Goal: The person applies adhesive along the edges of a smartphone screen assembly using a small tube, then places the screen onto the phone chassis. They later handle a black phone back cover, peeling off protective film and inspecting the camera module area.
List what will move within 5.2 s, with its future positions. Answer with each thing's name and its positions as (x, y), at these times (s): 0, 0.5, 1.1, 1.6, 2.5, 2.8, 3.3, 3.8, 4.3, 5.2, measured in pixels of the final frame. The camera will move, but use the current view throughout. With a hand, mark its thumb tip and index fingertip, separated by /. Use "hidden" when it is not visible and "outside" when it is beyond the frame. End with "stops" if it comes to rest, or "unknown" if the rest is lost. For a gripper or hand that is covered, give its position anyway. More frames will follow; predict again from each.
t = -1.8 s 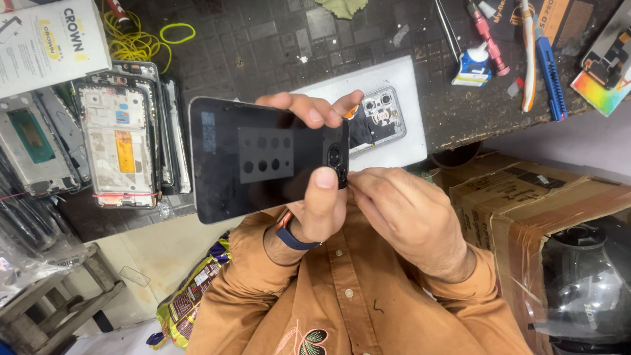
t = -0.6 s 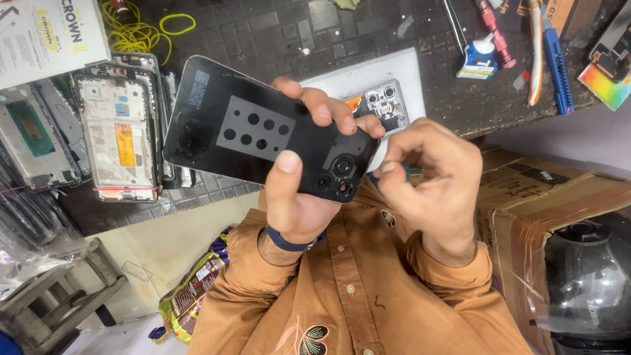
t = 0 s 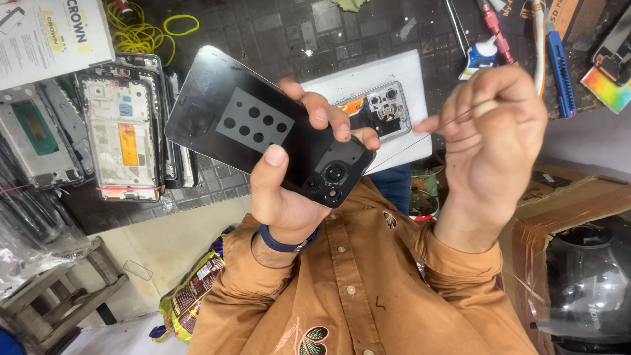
black phone back cover: (269, 128) (271, 134) (278, 125) (283, 125) (295, 129) (331, 139) (373, 153) (375, 151) (348, 153) (301, 123)
left hand: (280, 155)/(298, 100) (279, 162)/(306, 112) (283, 150)/(316, 104) (292, 151)/(324, 104) (293, 137)/(339, 106) (324, 146)/(376, 122) (364, 202)/(392, 141) (395, 203)/(383, 132) (315, 160)/(379, 146) (242, 110)/(341, 99)
right hand: (478, 98)/(475, 103) (605, 43)/(568, 74) (528, 117)/(524, 141) (544, 185)/(562, 186) (391, 168)/(395, 163) (451, 150)/(447, 160) (413, 133)/(430, 117) (408, 110)/(417, 111) (394, 128)/(399, 124) (392, 224)/(391, 222)

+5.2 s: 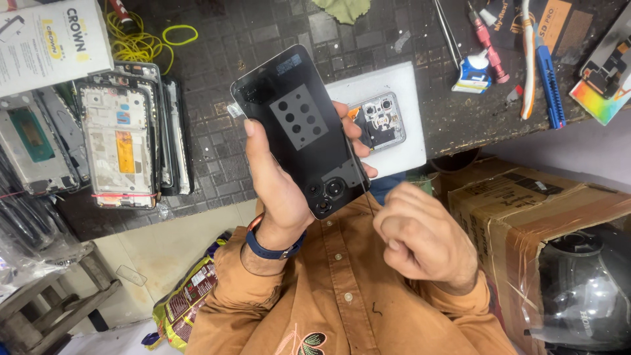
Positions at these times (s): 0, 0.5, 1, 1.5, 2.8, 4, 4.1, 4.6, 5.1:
black phone back cover: (300, 131) (291, 121) (241, 110) (283, 123) (313, 141) (280, 136) (278, 137) (273, 142) (271, 139)
left hand: (242, 118)/(339, 108) (226, 112)/(325, 92) (174, 119)/(263, 80) (221, 135)/(313, 99) (244, 143)/(343, 123) (222, 155)/(295, 105) (223, 154)/(293, 105) (218, 160)/(274, 106) (223, 169)/(284, 107)
right hand: (388, 231)/(388, 230) (450, 295)/(456, 294) (576, 347)/(578, 340) (577, 163)/(583, 151) (397, 192)/(406, 187) (458, 228)/(461, 220) (461, 227)/(463, 219) (471, 227)/(471, 220) (484, 184)/(504, 185)

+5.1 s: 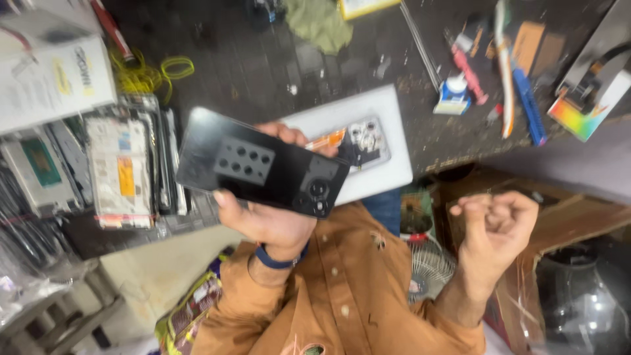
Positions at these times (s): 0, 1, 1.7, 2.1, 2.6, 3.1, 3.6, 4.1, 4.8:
black phone back cover: (262, 163) (295, 168) (332, 172) (322, 177) (391, 231) (360, 190) (306, 197) (308, 197) (316, 193)
blue and white glue tube: (453, 96) (453, 96) (453, 96) (453, 96) (453, 96) (453, 96) (453, 96) (453, 112) (473, 152)
left hand: (217, 192)/(275, 133) (251, 181)/(318, 136) (272, 163)/(360, 142) (270, 165)/(346, 149) (376, 218)/(388, 231) (336, 243)/(348, 163) (253, 193)/(337, 162) (257, 193)/(341, 163) (262, 187)/(348, 162)
right hand: (475, 199)/(494, 200) (482, 194)/(514, 182) (498, 196)/(497, 204) (501, 194)/(509, 202) (408, 228)/(412, 196) (394, 217)/(406, 186) (436, 113)/(474, 85) (453, 112)/(460, 104) (468, 140)/(479, 146)

